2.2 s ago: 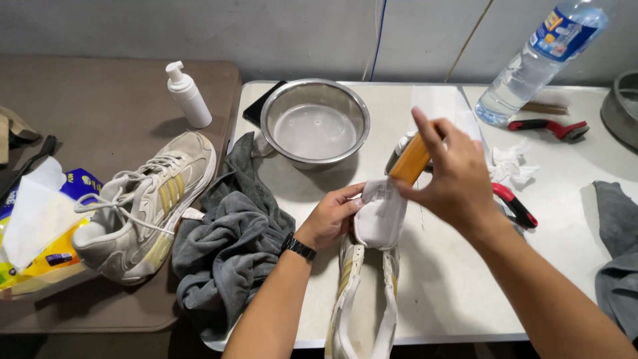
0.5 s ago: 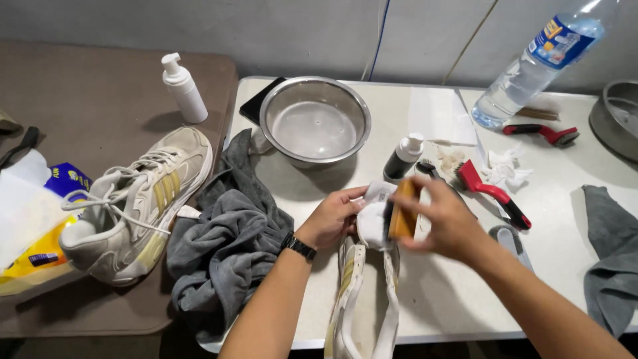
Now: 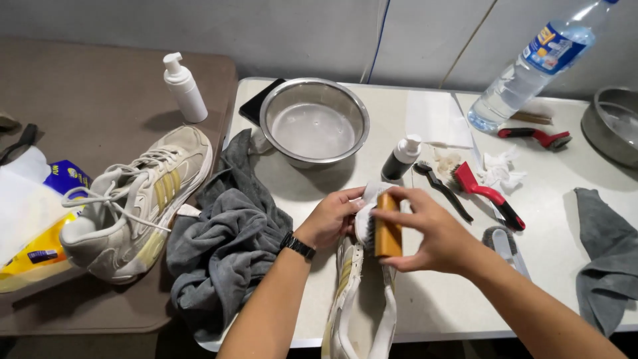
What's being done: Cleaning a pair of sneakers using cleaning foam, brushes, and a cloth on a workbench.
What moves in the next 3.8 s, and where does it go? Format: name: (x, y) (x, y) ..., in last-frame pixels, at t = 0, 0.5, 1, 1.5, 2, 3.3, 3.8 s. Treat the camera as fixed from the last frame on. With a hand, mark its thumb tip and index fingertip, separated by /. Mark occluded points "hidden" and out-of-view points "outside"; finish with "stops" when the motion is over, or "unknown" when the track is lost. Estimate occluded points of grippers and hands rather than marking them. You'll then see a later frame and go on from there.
wooden brush with black bristles: (385, 226) (393, 185) (385, 195) (425, 210) (454, 263) stops
unlaced beige sneaker: (365, 277) (366, 285) (365, 282) (366, 275) (373, 281) (398, 351) (398, 351)
large fluffy gray towel: (223, 251) (223, 251) (223, 251) (223, 251) (223, 251) (165, 254) (231, 206)
left hand: (365, 207)/(375, 192) (362, 206)/(372, 195) (362, 207)/(373, 199) (358, 207)/(367, 197) (359, 201)/(369, 190) (69, 301)/(16, 290) (147, 172)/(181, 159)
right hand: (387, 249)/(378, 199) (381, 219)/(379, 175) (376, 229)/(371, 187) (410, 231)/(433, 188) (441, 285)/(458, 248) (406, 323)/(398, 299) (412, 317)/(406, 295)

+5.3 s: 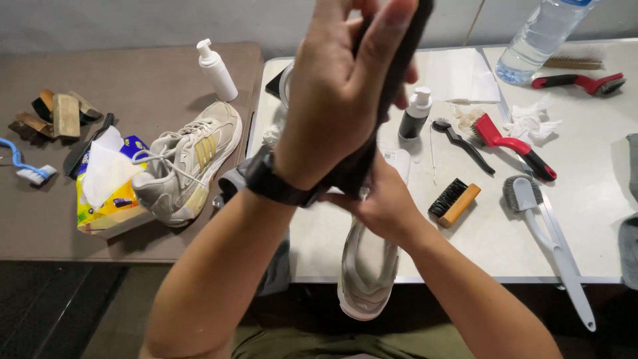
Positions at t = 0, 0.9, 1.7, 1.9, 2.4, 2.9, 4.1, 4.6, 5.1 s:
unlaced beige sneaker: (372, 249) (375, 238) (378, 237) (377, 235) (383, 244) stops
large fluffy gray towel: (267, 249) (267, 249) (267, 249) (267, 249) (254, 212) (297, 224) (334, 207) (330, 206) (323, 201)
small dark gray cloth: (374, 130) (371, 155) (364, 158) (372, 127) (326, 112) hidden (261, 171) stops
left hand: (388, 20)/(380, 24) (388, 198)/(366, 148) (386, 191)/(368, 174) (364, 175)/(356, 170) (237, 216)/(238, 200) (329, 141)/(308, 126) (412, 175)/(380, 165) (378, 168)/(377, 169) (412, 182)/(381, 172)
right hand: (337, 199)/(361, 135) (398, 151)/(395, 144) (389, 156)/(383, 149) (389, 125)/(382, 115) (346, 82)/(337, 77) (338, 178)/(337, 174) (436, 147)/(419, 166) (418, 267)/(407, 245) (376, 293)/(375, 287)

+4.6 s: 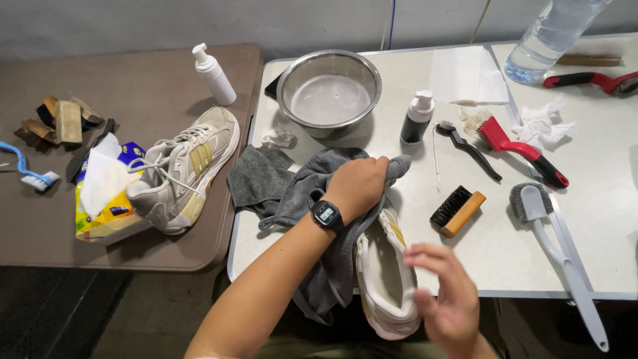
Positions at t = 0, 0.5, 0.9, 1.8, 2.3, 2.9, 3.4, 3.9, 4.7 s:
unlaced beige sneaker: (385, 255) (383, 256) (382, 257) (372, 236) (378, 233) (374, 235) (370, 243) (369, 248) (369, 254)
large fluffy gray towel: (327, 214) (319, 211) (321, 212) (275, 206) (268, 194) stops
left hand: (378, 174)/(376, 174) (412, 189)/(380, 178) (403, 182)/(376, 180) (264, 137)/(248, 120) (360, 172)/(353, 174) (347, 176)/(353, 167) (357, 261)/(362, 240) (361, 287)/(362, 260) (365, 308)/(361, 291)
right hand: (413, 285)/(403, 259) (370, 309)/(370, 302) (371, 310)/(369, 304) (365, 302)/(368, 293) (368, 303)/(369, 292) (366, 304)/(368, 293) (369, 313)/(369, 300) (393, 291)/(412, 249) (398, 287)/(403, 274)

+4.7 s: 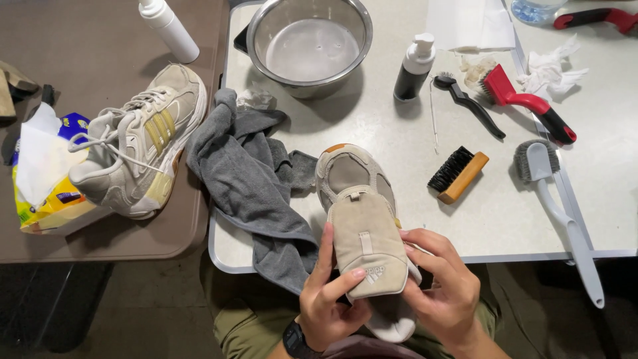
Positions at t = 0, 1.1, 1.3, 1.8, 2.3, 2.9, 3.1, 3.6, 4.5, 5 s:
wooden brush with black bristles: (459, 175) (459, 175) (459, 175) (459, 175) (459, 175) (394, 219) (388, 240) (382, 231) (376, 228) (393, 197)
unlaced beige sneaker: (365, 229) (367, 227) (352, 222) (360, 200) (361, 204) (354, 205) (351, 206) (349, 204) (345, 202) (349, 209)
left hand: (364, 292)/(360, 276) (337, 228)/(346, 180) (319, 201)/(354, 176) (370, 231)/(367, 158) (360, 217)/(347, 187) (357, 209)/(350, 181) (357, 205)/(350, 181) (340, 205)/(350, 189) (327, 200)/(339, 189) (328, 204)/(342, 189)
right hand: (401, 267)/(406, 253) (390, 258)/(407, 216) (403, 235)/(415, 192) (380, 222)/(377, 173) (405, 218)/(423, 163) (397, 254)/(407, 169) (398, 256)/(391, 173) (379, 260)/(387, 191) (370, 245)/(397, 164) (388, 241)/(402, 150)

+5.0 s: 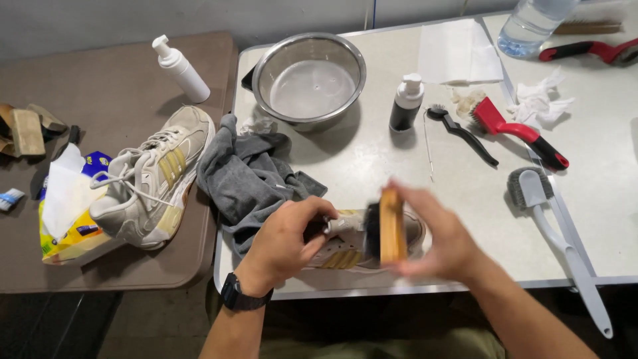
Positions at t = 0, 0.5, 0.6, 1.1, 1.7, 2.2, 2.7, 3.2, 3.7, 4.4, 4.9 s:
wooden brush with black bristles: (387, 227) (392, 221) (396, 213) (358, 217) (381, 202) (368, 229) (346, 256) (334, 271) (332, 271) (330, 284) (341, 263)
unlaced beige sneaker: (344, 239) (342, 235) (342, 237) (328, 235) (339, 249) (331, 245) (328, 245) (353, 229) (353, 241) (347, 240) (328, 246)
left hand: (325, 235)/(338, 220) (345, 239)/(337, 227) (334, 234)/(331, 216) (333, 245)/(311, 180) (328, 259)/(309, 193) (322, 234)/(309, 181) (320, 230)/(311, 179) stops
right hand: (383, 270)/(392, 184) (384, 251)/(406, 174) (382, 237)/(415, 170) (348, 248)/(370, 191) (348, 229)/(379, 178) (340, 257)/(371, 201) (336, 266)/(364, 209) (322, 273)/(352, 220) (321, 282)/(338, 216) (324, 278)/(340, 215) (330, 290)/(335, 227)

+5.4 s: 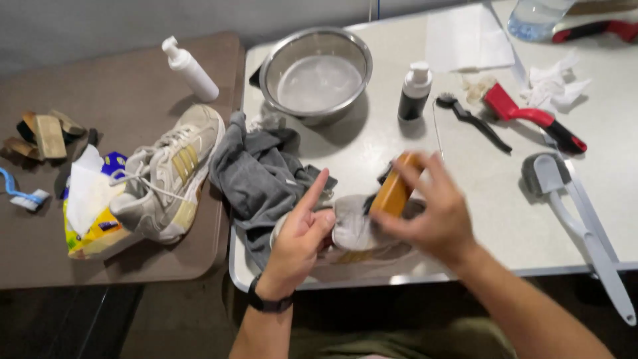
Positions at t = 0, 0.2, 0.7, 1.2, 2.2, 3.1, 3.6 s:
wooden brush with black bristles: (395, 187) (371, 207) (372, 212) (352, 257) (370, 204) (354, 250) (379, 212)
unlaced beige sneaker: (351, 229) (343, 237) (345, 235) (336, 245) (348, 261) (332, 250) (349, 251)
left hand: (332, 218)/(323, 176) (331, 219)/(322, 176) (333, 220)/(323, 177) (333, 219)/(324, 175) (336, 222)/(328, 168) (331, 216)/(332, 168) (335, 221)/(343, 175)
right hand: (366, 254)/(380, 196) (350, 269)/(361, 210) (359, 243)/(368, 188) (345, 274)/(347, 213) (353, 234)/(352, 194) (346, 274)/(343, 231) (357, 248)/(364, 201)

